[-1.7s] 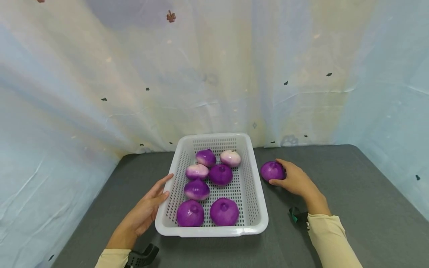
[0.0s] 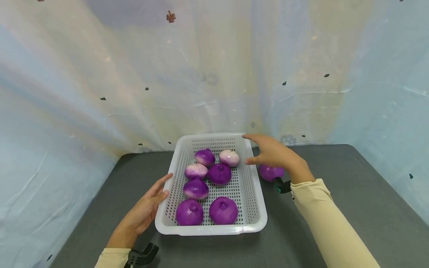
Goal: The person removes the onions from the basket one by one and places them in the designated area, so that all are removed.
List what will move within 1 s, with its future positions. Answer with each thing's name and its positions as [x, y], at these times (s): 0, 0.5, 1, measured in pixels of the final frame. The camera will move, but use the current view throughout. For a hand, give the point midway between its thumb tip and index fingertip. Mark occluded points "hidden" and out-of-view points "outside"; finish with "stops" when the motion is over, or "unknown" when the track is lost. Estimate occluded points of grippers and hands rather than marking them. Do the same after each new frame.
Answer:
right hand: [242, 149] [229, 152] [225, 155]

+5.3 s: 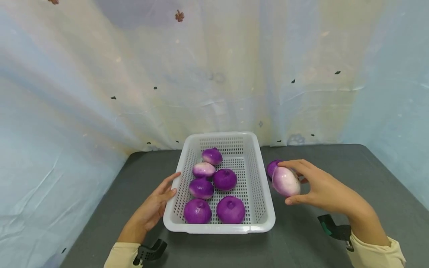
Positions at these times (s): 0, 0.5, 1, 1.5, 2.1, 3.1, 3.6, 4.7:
pale pink onion: [286, 181] [287, 180] [291, 171] [291, 170] [292, 171] [297, 168] [307, 165] [305, 171]
right hand: [279, 184] [281, 182] [286, 173] [286, 172] [288, 172] [294, 169] [304, 165] [305, 171]

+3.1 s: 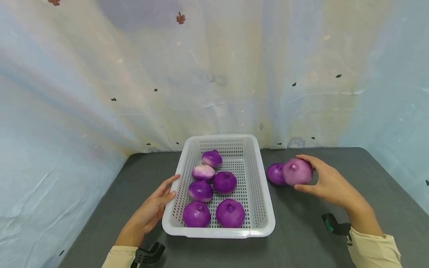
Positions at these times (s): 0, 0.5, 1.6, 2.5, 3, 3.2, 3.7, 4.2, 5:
pale pink onion: [298, 172] [307, 168] [305, 174] stops
right hand: [294, 173] [304, 168] [305, 174] stops

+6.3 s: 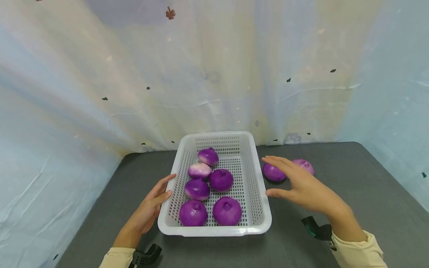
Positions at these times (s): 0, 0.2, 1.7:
right hand: [262, 176] [248, 187] [203, 155]

